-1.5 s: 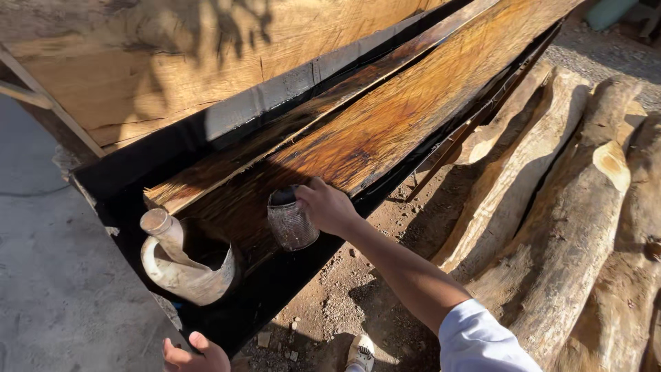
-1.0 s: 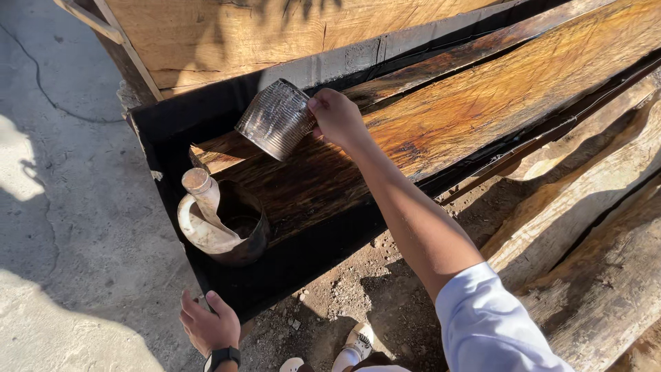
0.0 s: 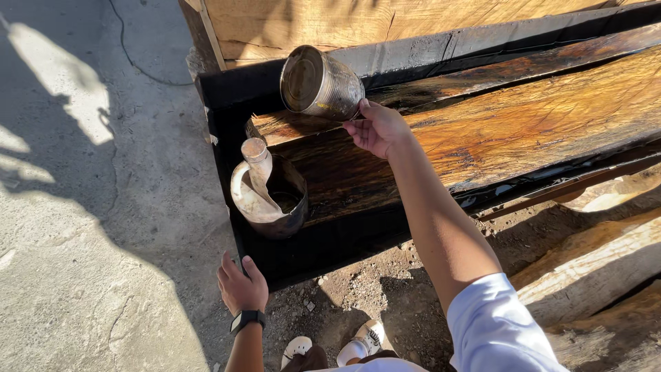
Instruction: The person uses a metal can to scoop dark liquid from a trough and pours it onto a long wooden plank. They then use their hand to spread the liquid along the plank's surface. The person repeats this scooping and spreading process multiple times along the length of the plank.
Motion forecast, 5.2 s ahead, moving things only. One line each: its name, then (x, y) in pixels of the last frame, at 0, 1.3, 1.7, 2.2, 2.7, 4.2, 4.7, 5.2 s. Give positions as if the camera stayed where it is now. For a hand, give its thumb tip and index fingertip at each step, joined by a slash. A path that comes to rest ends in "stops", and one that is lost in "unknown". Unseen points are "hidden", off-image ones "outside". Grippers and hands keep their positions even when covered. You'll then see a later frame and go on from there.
ribbed metal can: (321, 84) (356, 219) (323, 235) (335, 232) (333, 234) (448, 151) (382, 191) (316, 239)
left hand: (247, 257)/(225, 251) (257, 251)/(237, 243) stops
right hand: (364, 100)/(355, 106) (370, 222)/(370, 221) (338, 237)/(334, 236) (316, 249)/(316, 247) (305, 248)/(310, 244) (467, 175)/(461, 172) (412, 185)/(411, 184) (319, 241)/(322, 242)

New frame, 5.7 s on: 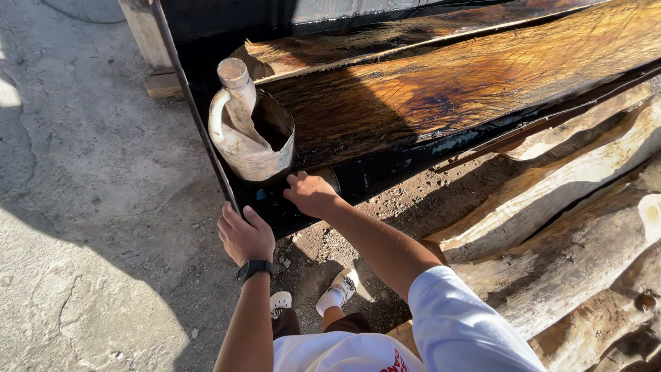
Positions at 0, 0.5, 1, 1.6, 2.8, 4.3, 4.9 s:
ribbed metal can: (321, 184) (321, 172) (341, 114) (344, 142) (314, 180) (346, 50) (327, 50)
left hand: (247, 209)/(227, 203) (242, 209)/(221, 204) (219, 220)/(198, 215) (220, 219)/(199, 216) (250, 208)/(231, 203) (260, 204)/(240, 198) (259, 204)/(240, 199)
right hand: (296, 198)/(291, 196) (338, 163)/(336, 162) (369, 119)/(362, 119) (367, 132)/(366, 130) (331, 176)/(325, 175) (339, 19)/(335, 24) (320, 26)/(320, 27)

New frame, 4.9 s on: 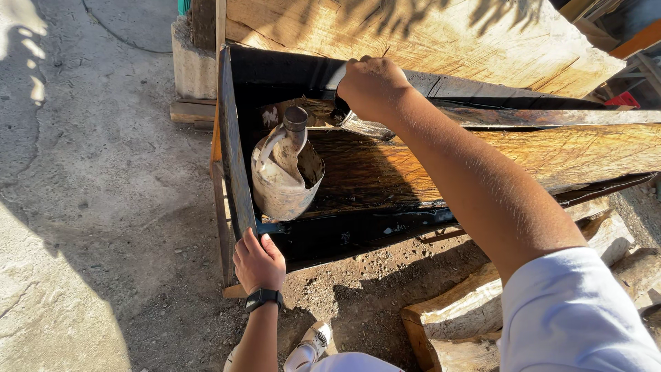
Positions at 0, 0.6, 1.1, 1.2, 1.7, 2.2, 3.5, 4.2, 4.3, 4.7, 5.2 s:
ribbed metal can: (362, 116) (347, 108) (348, 111) (348, 112) (369, 107) (374, 104) (394, 146) (312, 227) stops
left hand: (266, 237)/(248, 228) (267, 237)/(248, 228) (267, 237)/(249, 227) (267, 237)/(249, 227) (267, 236)/(249, 227) (267, 236)/(249, 227) (258, 238)/(243, 231) (244, 238)/(229, 230) (243, 237)/(227, 230) (239, 235)/(222, 229) (238, 235)/(219, 228)
right hand: (361, 97)/(360, 98) (354, 98)/(355, 98) (357, 105)/(360, 102) (358, 106)/(361, 104) (348, 113)/(355, 108) (344, 117)/(348, 110) (418, 145)/(419, 140) (340, 226)/(335, 229) (341, 228)/(335, 226) (345, 232)/(337, 225) (340, 242)/(338, 245)

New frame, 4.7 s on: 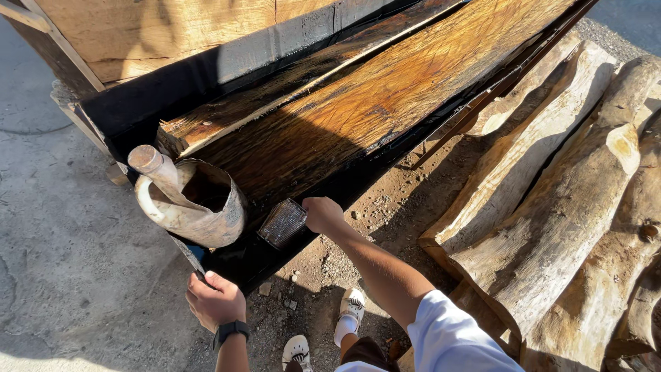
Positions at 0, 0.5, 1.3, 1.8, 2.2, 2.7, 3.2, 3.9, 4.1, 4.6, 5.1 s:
ribbed metal can: (282, 223) (281, 225) (304, 200) (312, 128) (329, 142) (469, 161) (444, 153) (324, 181) (301, 217) (301, 217) (307, 201)
left hand: (209, 273)/(192, 275) (207, 274)/(188, 276) (211, 274)/(194, 275) (218, 279)/(198, 280) (220, 276)/(200, 276) (222, 274)/(202, 274) (229, 273)/(207, 273) stops
right hand: (314, 212)/(304, 210) (315, 224)/(315, 228) (318, 196)/(311, 194) (312, 111)/(305, 110) (344, 128)/(339, 125) (495, 158)/(491, 153) (442, 144)/(431, 140) (342, 181)/(329, 183) (317, 213)/(311, 221) (310, 225)/(295, 223) (319, 203)/(313, 197)

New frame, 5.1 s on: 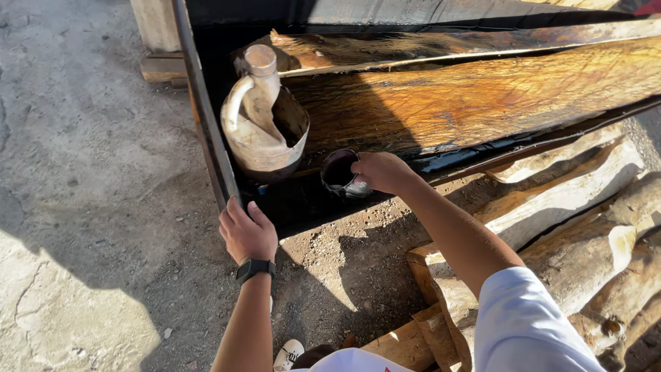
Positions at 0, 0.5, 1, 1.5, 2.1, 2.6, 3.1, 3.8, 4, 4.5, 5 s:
ribbed metal can: (346, 174) (460, 186) (492, 200) (411, 106) (482, 199) (408, 113) (463, 169) (438, 162) (447, 165) (385, 103) (319, 187)
left hand: (252, 205)/(233, 198) (236, 203)/(216, 197) (251, 208)/(229, 201) (251, 208)/(229, 201) (249, 206)/(228, 200) (253, 207)/(232, 200) (255, 207)/(234, 201) (254, 206)/(234, 199) (255, 207)/(235, 200) (259, 205)/(237, 197) (253, 206)/(233, 199)
right hand: (357, 180)/(353, 172) (481, 190)/(479, 189) (480, 180)/(488, 182) (429, 94)/(436, 95) (466, 176)/(472, 173) (424, 106)/(429, 108) (444, 151)/(448, 147) (441, 146)/(449, 146) (436, 146)/(442, 148) (387, 89)/(395, 92) (338, 176)/(337, 177)

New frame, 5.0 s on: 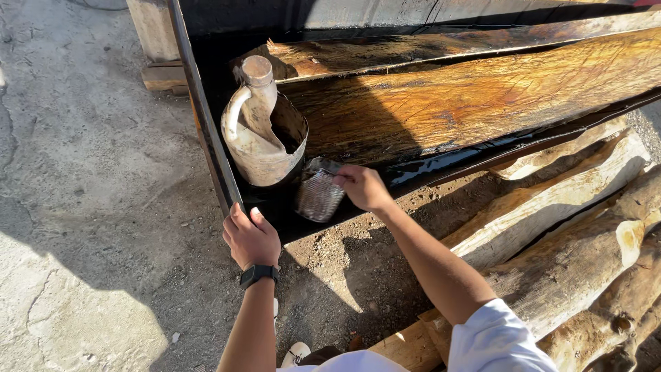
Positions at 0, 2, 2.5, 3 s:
ribbed metal can: (320, 190) (389, 109) (338, 171) (274, 200)
right hand: (339, 179)/(338, 180) (400, 95)/(400, 99) (356, 165)/(356, 169) (295, 193)/(296, 200)

